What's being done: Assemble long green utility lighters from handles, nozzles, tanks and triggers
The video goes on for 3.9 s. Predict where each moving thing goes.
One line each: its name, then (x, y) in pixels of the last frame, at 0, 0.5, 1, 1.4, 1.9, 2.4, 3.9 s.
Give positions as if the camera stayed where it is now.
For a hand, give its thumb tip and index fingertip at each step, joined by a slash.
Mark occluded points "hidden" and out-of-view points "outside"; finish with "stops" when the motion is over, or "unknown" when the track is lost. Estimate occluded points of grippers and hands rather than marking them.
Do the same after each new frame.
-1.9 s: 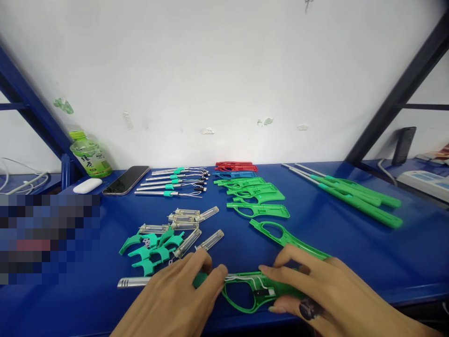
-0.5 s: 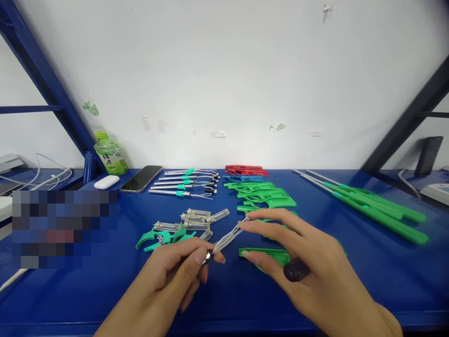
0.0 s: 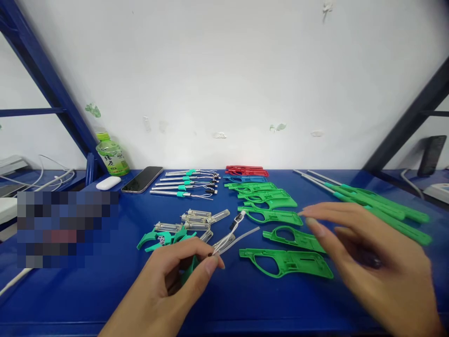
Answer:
metal nozzle with teal collar and wires: (192, 266) (179, 259) (176, 190) (178, 201) (177, 200) (180, 194) (186, 191)
green handle shell half: (286, 263) (286, 263) (286, 263) (286, 263) (286, 263) (286, 263) (290, 247)
green handle shell half: (298, 240) (298, 240) (298, 240) (298, 240) (298, 240) (298, 240) (282, 223)
small purple-handled screwdriver: (368, 257) (400, 219) (381, 220) (378, 220) (375, 220) (374, 222) hidden
green utility lighter body: (386, 220) (386, 220) (386, 220) (386, 220) (386, 220) hidden (369, 197)
left hand: (222, 252)/(221, 266) (209, 246)/(204, 259) (195, 189)/(189, 194) (193, 204)/(190, 198) (191, 204)/(189, 197) (195, 198)/(194, 189) (294, 268)/(307, 245)
right hand: (310, 225)/(305, 221) (354, 196)/(351, 192) (345, 201)/(339, 198) (343, 203)/(336, 201) (339, 203)/(333, 201) (337, 204)/(331, 203) (364, 203)/(342, 198)

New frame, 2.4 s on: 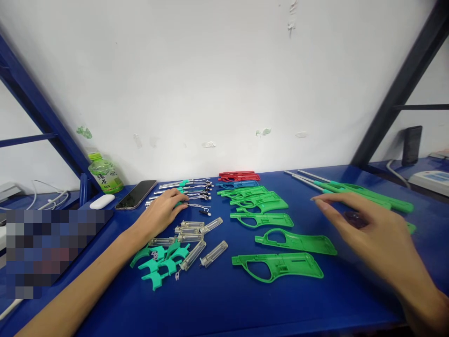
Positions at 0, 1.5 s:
green handle shell half: (279, 266) (281, 250)
green handle shell half: (297, 242) (275, 226)
left hand: (189, 209)/(188, 200) (286, 271)/(298, 247)
right hand: (320, 204)/(316, 202) (349, 199)/(330, 195)

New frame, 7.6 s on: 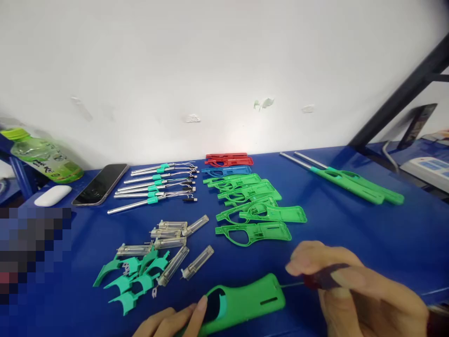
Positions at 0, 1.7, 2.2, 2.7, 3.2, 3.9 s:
small purple-handled screwdriver: (316, 280) (311, 269) (324, 283) (312, 270) (327, 273) (286, 274)
right hand: (322, 281)/(331, 277) (325, 268)/(334, 257) (309, 280)/(319, 270) (303, 269)/(328, 253) (317, 276)/(337, 254) (271, 279)/(276, 282)

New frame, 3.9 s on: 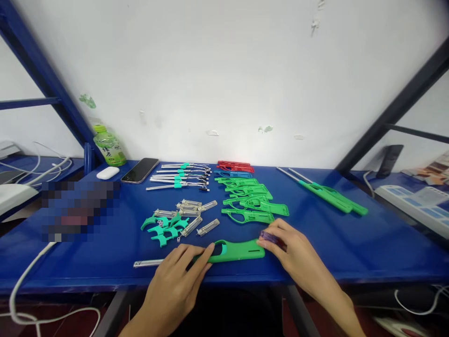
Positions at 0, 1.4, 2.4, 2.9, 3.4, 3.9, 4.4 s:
small purple-handled screwdriver: (267, 237) (263, 231) (256, 236) (259, 238) (260, 239) (199, 213) (243, 230)
left hand: (205, 260)/(216, 245) (185, 268)/(215, 248) (188, 270)/(216, 250) (189, 270)/(216, 249) (189, 271)/(216, 250) (188, 272)/(217, 250) (198, 271)/(215, 249)
right hand: (257, 237)/(260, 244) (258, 230)/(259, 235) (256, 233)/(257, 240) (259, 237)/(259, 239) (262, 235)/(260, 241) (196, 220)/(196, 210) (225, 233)/(232, 237)

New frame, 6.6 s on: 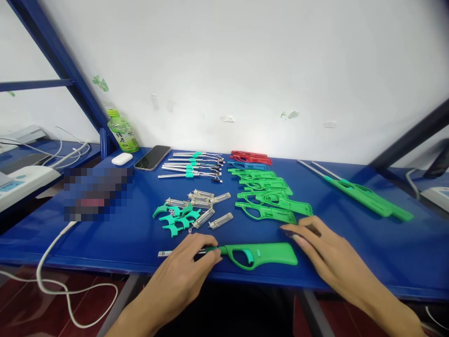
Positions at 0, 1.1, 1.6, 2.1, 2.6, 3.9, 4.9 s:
small purple-handled screwdriver: (298, 231) (311, 229) stops
green utility lighter body: (261, 254) (265, 253) (266, 254) (265, 253) (270, 256) (263, 255) (270, 257)
green handle shell half: hidden hidden hidden hidden (288, 232) (325, 208) (325, 208)
teal plastic trigger: (249, 256) (252, 251) (253, 252) (254, 251) (255, 254) (223, 240) (204, 233)
metal nozzle with teal collar and wires: hidden hidden hidden hidden (189, 242) (216, 248) (204, 248)
left hand: (212, 256)/(221, 258) (232, 253)/(240, 254) (236, 255)/(239, 258) (233, 249)/(246, 251) (236, 249)/(248, 220) (207, 238)/(216, 238) (243, 242)/(259, 243)
right hand: (297, 239)/(282, 227) (277, 260)/(266, 243) (276, 260)/(267, 243) (275, 259)/(269, 244) (299, 240)/(294, 227) (278, 254)/(270, 247) (287, 248)/(275, 240)

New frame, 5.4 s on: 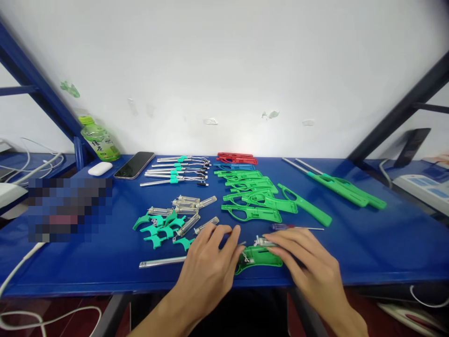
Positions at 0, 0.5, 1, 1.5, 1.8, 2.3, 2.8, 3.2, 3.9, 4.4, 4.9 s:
green utility lighter body: (254, 257) (251, 257) (248, 259) (241, 261) (245, 260) (248, 259) (249, 259) (252, 260) (248, 256) (248, 255) (251, 244)
clear plastic fuel tank: (265, 242) (258, 252) (258, 254) (225, 241) (220, 230) stops
metal nozzle with teal collar and wires: (182, 260) (186, 259) (180, 260) (196, 258) (196, 258) (195, 258) (197, 263) (198, 266) (165, 184) (169, 184) (169, 186)
left hand: (238, 244)/(243, 230) (234, 250)/(249, 252) (227, 252)/(244, 254) (169, 244)/(175, 244) (168, 246)/(178, 241) (202, 260)/(213, 254) (209, 262)/(219, 257) (217, 261)/(224, 268) (182, 185)/(180, 179) (182, 188)/(181, 178) (182, 189)/(182, 181)
right hand: (278, 245)/(266, 239) (269, 255)/(256, 250) (270, 257)/(257, 251) (229, 243)/(223, 242) (243, 253)/(236, 242) (255, 263)/(246, 248) (255, 263)/(245, 248) (255, 265)/(246, 251) (257, 261)/(248, 247) (257, 260)/(248, 246) (259, 251)/(251, 236)

